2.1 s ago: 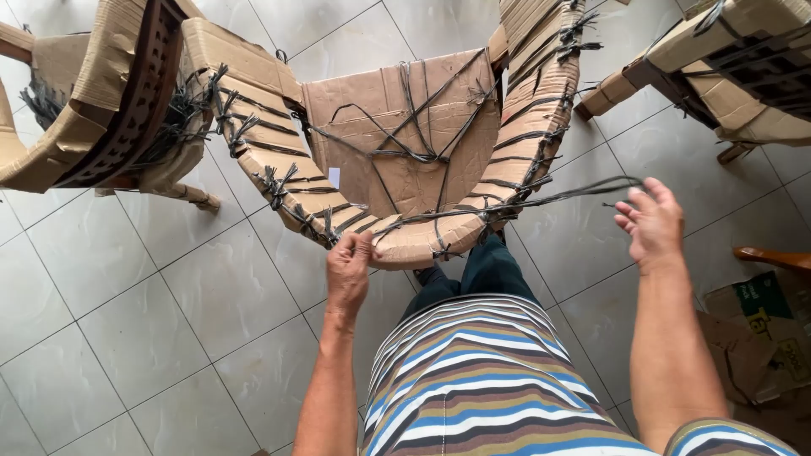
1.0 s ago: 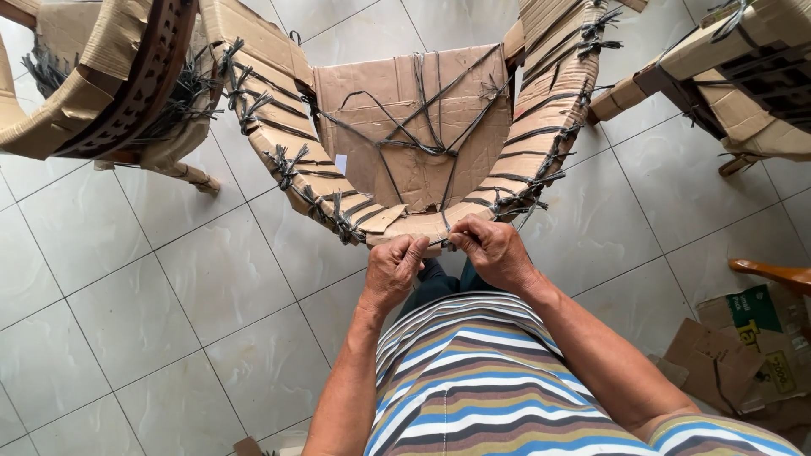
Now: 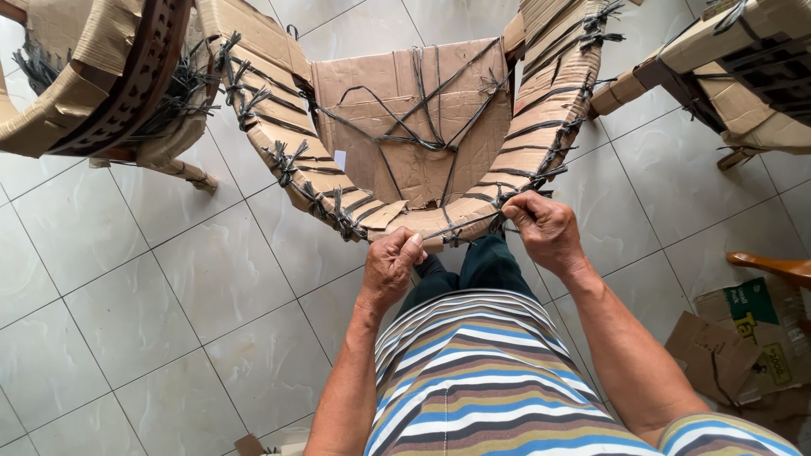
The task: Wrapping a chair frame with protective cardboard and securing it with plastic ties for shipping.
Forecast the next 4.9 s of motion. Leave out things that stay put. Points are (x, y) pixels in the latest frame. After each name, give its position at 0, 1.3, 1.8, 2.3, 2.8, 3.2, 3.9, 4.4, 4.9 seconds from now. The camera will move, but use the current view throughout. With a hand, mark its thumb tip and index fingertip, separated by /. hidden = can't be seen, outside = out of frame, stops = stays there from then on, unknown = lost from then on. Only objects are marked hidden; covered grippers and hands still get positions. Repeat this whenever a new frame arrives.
black plastic tie strand: (463, 224) (468, 228) (512, 219) (576, 203) (636, 197) (678, 206) (648, 178) (604, 136) (615, 94)
left hand: (419, 234)/(422, 257) (411, 235)/(414, 258) (447, 214)/(449, 238) (513, 197)/(513, 217) (584, 186)/(579, 207) (631, 201)/(623, 205) (638, 179)/(626, 192) (567, 128)/(563, 142) (527, 119)/(528, 133)
right hand: (502, 205)/(505, 210) (518, 211)/(517, 215) (564, 216)/(561, 218) (630, 198)/(625, 202) (690, 200)/(682, 204) (731, 207)/(724, 214) (668, 196)/(656, 176) (633, 134)/(626, 145) (640, 87)/(633, 97)

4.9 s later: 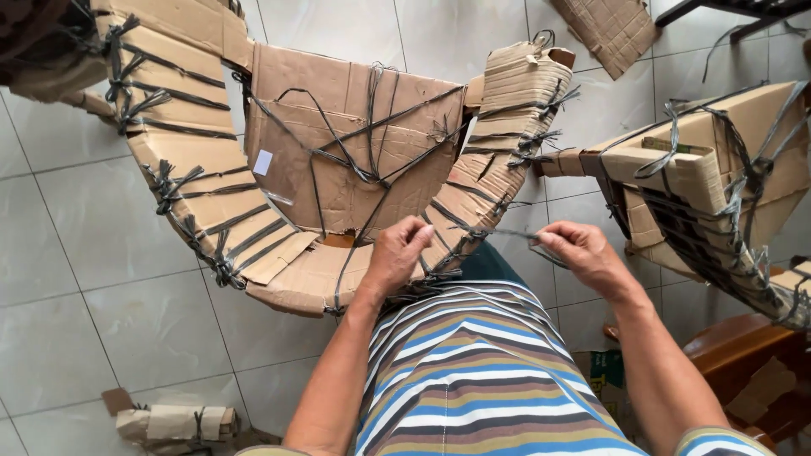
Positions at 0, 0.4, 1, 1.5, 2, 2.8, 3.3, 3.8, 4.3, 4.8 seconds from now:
black plastic tie strand: (517, 234) (540, 181) (526, 205) (537, 274) (518, 376) (356, 333) (333, 272) (360, 242) (302, 158) (249, 161)
left hand: (433, 229)/(432, 240) (388, 254)/(386, 257) (383, 266)/(381, 265) (380, 276)/(377, 274) (375, 367)/(376, 366) (80, 375)/(94, 375) (78, 340)/(93, 340) (111, 260)/(125, 259) (156, 226)/(166, 226) (184, 169)/(193, 172)
right hand: (541, 235)/(534, 239) (561, 183)/(555, 188) (544, 210)/(536, 211) (549, 279)/(539, 276) (525, 389)/(518, 383) (357, 343)/(356, 338) (339, 287)/(331, 283) (368, 162)/(363, 161) (306, 162)/(308, 163) (254, 155)/(257, 158)

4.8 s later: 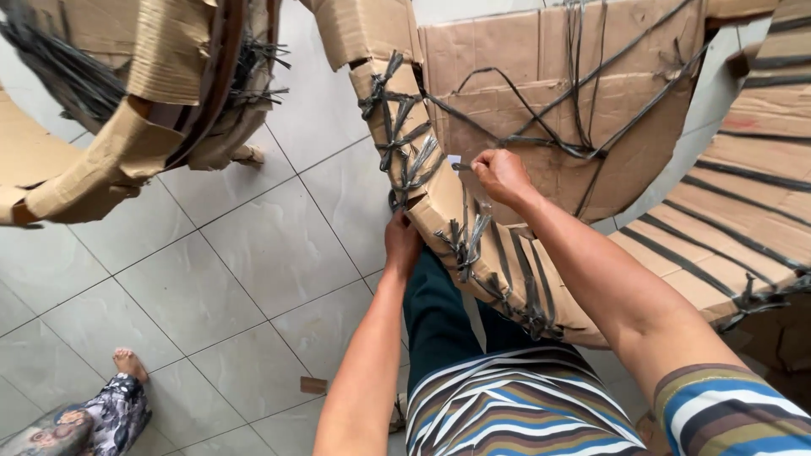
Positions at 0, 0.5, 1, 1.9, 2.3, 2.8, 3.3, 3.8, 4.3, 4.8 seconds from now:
black plastic tie strand: (465, 174) (467, 189) (478, 167) (491, 216) (476, 234) (445, 222) (449, 221) (450, 207) (437, 215) (417, 227)
left hand: (423, 208)/(422, 205) (444, 195)/(432, 183) (392, 201)/(391, 216) (428, 238)/(441, 248) (417, 273)/(432, 278) (463, 249)/(467, 270) (430, 236)/(432, 212) (439, 215)/(450, 205) (422, 209)/(435, 221) (405, 204)/(423, 213)
right hand: (472, 166)/(470, 167) (460, 167)/(457, 172) (495, 162)/(494, 172) (519, 212)/(520, 214) (482, 237)/(489, 235) (433, 228)/(449, 227) (439, 229)/(449, 232) (446, 239)/(450, 238) (449, 220)/(441, 204) (428, 250)/(434, 249)

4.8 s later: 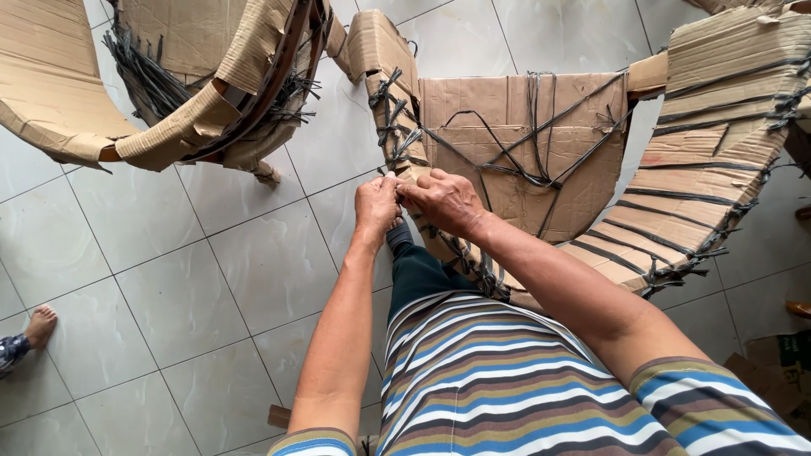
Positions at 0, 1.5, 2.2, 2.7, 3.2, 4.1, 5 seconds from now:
black plastic tie strand: (398, 187) (441, 174) (413, 167) (406, 167) (403, 168) (409, 185) (412, 186)
left hand: (391, 175)/(404, 187) (412, 171)/(417, 175) (418, 177)/(417, 177) (404, 169)/(407, 167) (409, 186)/(394, 160) (411, 194)/(405, 183) (394, 200)/(394, 200)
right hand: (403, 195)/(408, 196) (470, 166)/(469, 173) (414, 168)/(407, 167) (411, 177)/(411, 173) (411, 173)/(406, 171) (410, 179)/(410, 184) (428, 169)/(425, 163)

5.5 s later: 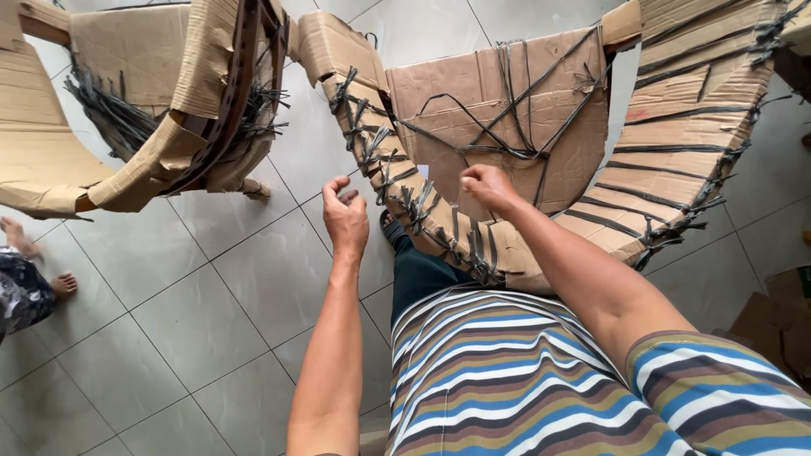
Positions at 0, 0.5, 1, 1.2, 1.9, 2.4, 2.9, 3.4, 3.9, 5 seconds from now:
black plastic tie strand: (471, 117) (471, 117) (471, 117) (475, 113) (456, 188) (388, 189) (340, 237) (421, 215) (491, 243) (751, 285)
left hand: (357, 204)/(345, 181) (376, 160)/(339, 153) (376, 165)/(340, 159) (378, 163)/(338, 160) (403, 162)/(353, 150) (397, 208)/(404, 206) (300, 216)/(311, 219) (254, 202)/(265, 202) (294, 178)/(306, 184) (522, 197)/(530, 198)
right hand: (462, 181)/(460, 177) (508, 178)/(509, 167) (489, 164)/(492, 149) (490, 160)/(495, 148) (466, 202)/(452, 192) (417, 253)/(407, 222) (444, 230)/(445, 244) (580, 204)/(570, 220) (675, 276)/(659, 288) outside

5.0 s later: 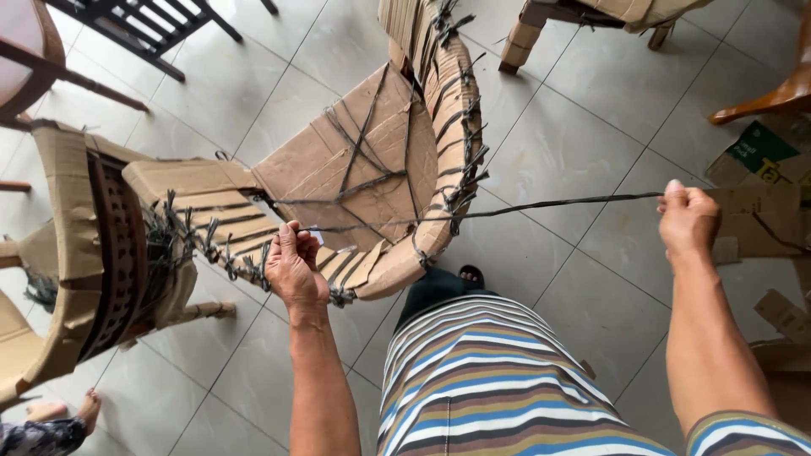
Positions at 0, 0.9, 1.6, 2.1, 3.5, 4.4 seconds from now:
black plastic tie strand: (494, 212) (421, 165) (577, 37) hidden (480, 61) (475, 50)
left hand: (282, 228)/(295, 225) (341, 173)/(353, 173) (407, 139)/(417, 141) (425, 118)/(440, 131) (418, 73)/(425, 78) (467, 49)/(475, 48)
right hand: (676, 183)/(661, 202) (477, 149)/(478, 161) (601, 42)/(598, 49) (477, 117)/(476, 120) (507, 58)/(509, 74) (474, 46)/(483, 59)

